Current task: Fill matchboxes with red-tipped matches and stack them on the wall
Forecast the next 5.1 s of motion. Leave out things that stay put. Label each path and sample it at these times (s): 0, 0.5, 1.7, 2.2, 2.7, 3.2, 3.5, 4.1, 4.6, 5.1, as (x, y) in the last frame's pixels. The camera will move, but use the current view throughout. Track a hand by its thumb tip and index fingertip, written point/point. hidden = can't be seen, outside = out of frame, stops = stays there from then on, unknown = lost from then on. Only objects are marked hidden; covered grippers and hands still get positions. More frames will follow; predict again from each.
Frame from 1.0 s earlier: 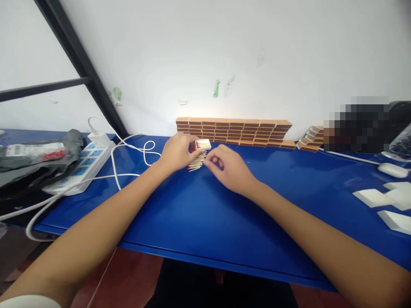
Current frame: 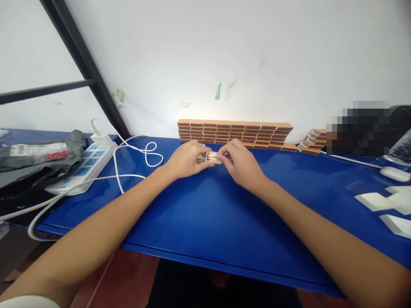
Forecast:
white matchbox tray: (213, 157) (206, 150) (205, 149) (206, 150) (214, 158) (215, 161) (212, 153) (207, 151) (213, 156) (209, 152)
left hand: (214, 165)/(212, 157) (208, 155)/(203, 151) (207, 154)/(201, 152) (206, 156)/(200, 155) (215, 165)/(211, 159) (218, 166)/(214, 161) (214, 159)/(208, 155) (207, 156)/(203, 152) (213, 163)/(209, 157) (210, 159)/(205, 154)
right hand: (220, 155)/(219, 157) (212, 160)/(212, 162) (203, 172)/(205, 175) (204, 174)/(206, 178) (223, 154)/(222, 155) (219, 157)/(219, 159) (220, 153)/(219, 155) (210, 172)/(211, 176) (222, 154)/(222, 157) (216, 159)/(215, 162)

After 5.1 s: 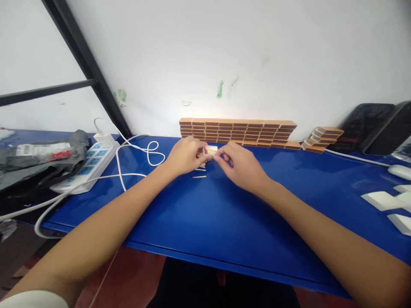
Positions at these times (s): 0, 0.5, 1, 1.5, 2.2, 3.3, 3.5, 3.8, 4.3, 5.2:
white matchbox tray: (211, 151) (209, 149) (209, 150) (216, 157) (208, 146) (207, 146) (209, 150) (216, 156) (216, 160) (218, 166)
left hand: (211, 157)/(207, 152) (210, 154)/(205, 152) (209, 155)/(207, 149) (217, 163)/(215, 154) (210, 152)/(205, 148) (207, 151)/(204, 145) (208, 156)/(205, 149) (215, 164)/(211, 158) (218, 167)/(215, 160) (222, 174)/(217, 165)
right hand: (218, 157)/(217, 160) (206, 173)/(207, 175) (206, 172)/(206, 176) (224, 154)/(223, 156) (214, 157)/(216, 161) (207, 170)/(209, 173) (217, 160)/(220, 162) (224, 154)/(225, 156) (221, 158)/(219, 159) (221, 161)/(223, 163)

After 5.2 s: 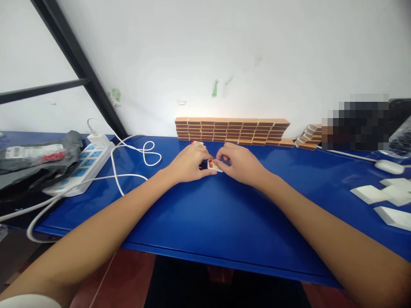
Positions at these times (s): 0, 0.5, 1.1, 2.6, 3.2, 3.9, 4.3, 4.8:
white matchbox tray: (215, 165) (215, 167) (216, 167) (216, 159) stops
orange matchbox sleeve: (315, 127) (315, 127) (315, 127) (298, 119) (260, 149) (238, 157) (233, 156) (230, 153)
left hand: (219, 173)/(214, 165) (218, 174)/(214, 165) (218, 175)/(213, 167) (217, 166)/(212, 160) (218, 166)/(212, 161) (215, 164)/(211, 158) (215, 164)/(213, 156) (215, 164)/(213, 155)
right hand: (217, 160)/(219, 162) (217, 164)/(218, 167) (216, 163)/(219, 164) (292, 125)/(302, 118) (266, 145)/(269, 141) (241, 165)/(239, 157) (236, 164)/(234, 155) (234, 161)/(233, 152)

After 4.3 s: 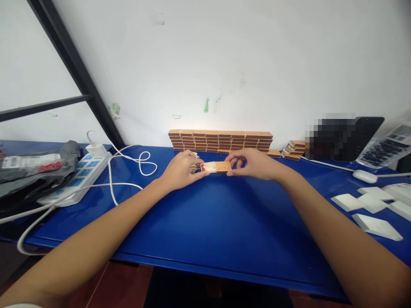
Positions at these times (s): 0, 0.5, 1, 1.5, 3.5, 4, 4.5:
orange matchbox sleeve: (223, 167) (221, 164) (211, 170) (210, 169) (276, 149) stops
left hand: (208, 174)/(206, 167) (208, 175)/(206, 166) (212, 187)/(208, 167) (215, 181)/(206, 163) (212, 173)/(213, 168) stops
right hand: (227, 175)/(225, 165) (225, 172)/(224, 163) (216, 178)/(209, 164) (209, 166)/(201, 164) (271, 152)/(277, 157) (312, 170)/(323, 165) (331, 200)/(345, 194)

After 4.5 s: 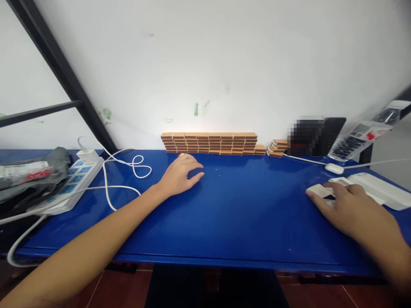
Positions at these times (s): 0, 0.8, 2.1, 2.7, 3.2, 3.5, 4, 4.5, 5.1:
white matchbox tray: hidden hidden (171, 137) (172, 139) (176, 141) (200, 161) (209, 162) (215, 173) (217, 175)
bunch of red-tipped matches: hidden hidden (176, 162) (181, 166) (186, 170) (217, 166) (228, 170) stops
left hand: (204, 174)/(205, 169) (206, 177)/(202, 171) (174, 146)/(172, 138) (176, 147)/(173, 140) (178, 147)/(176, 143) (198, 167)/(198, 157) (205, 169)/(204, 160) (213, 180)/(213, 168) (215, 181)/(216, 170)
right hand: (308, 192)/(319, 186) (198, 163)/(201, 169) (170, 162)/(178, 155) (167, 168)/(171, 155) (190, 172)/(188, 174) (212, 164)/(214, 166) (235, 172)/(233, 171) (235, 173)/(237, 175) (226, 173)/(229, 175)

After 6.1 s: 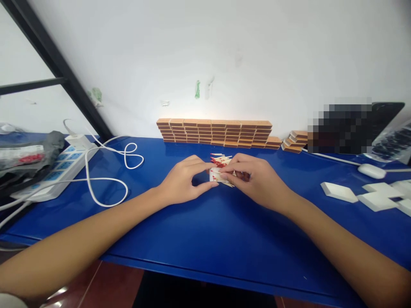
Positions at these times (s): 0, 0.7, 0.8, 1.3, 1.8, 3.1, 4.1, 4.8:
white matchbox tray: (216, 175) (215, 171) (215, 173) (219, 170) (216, 169) (213, 165) (216, 169) (217, 171)
left hand: (217, 184)/(221, 168) (215, 179)/(218, 166) (213, 179)/(218, 166) (218, 180)/(219, 164) (217, 177)/(219, 161) (212, 174)/(213, 160) (216, 180)/(219, 159) (218, 183)/(221, 163)
right hand: (222, 174)/(220, 177) (220, 177)/(219, 178) (218, 180)/(215, 182) (223, 163)/(226, 166) (227, 169)/(221, 168) (234, 173)/(239, 175) (228, 169)/(225, 173) (226, 172)/(222, 170)

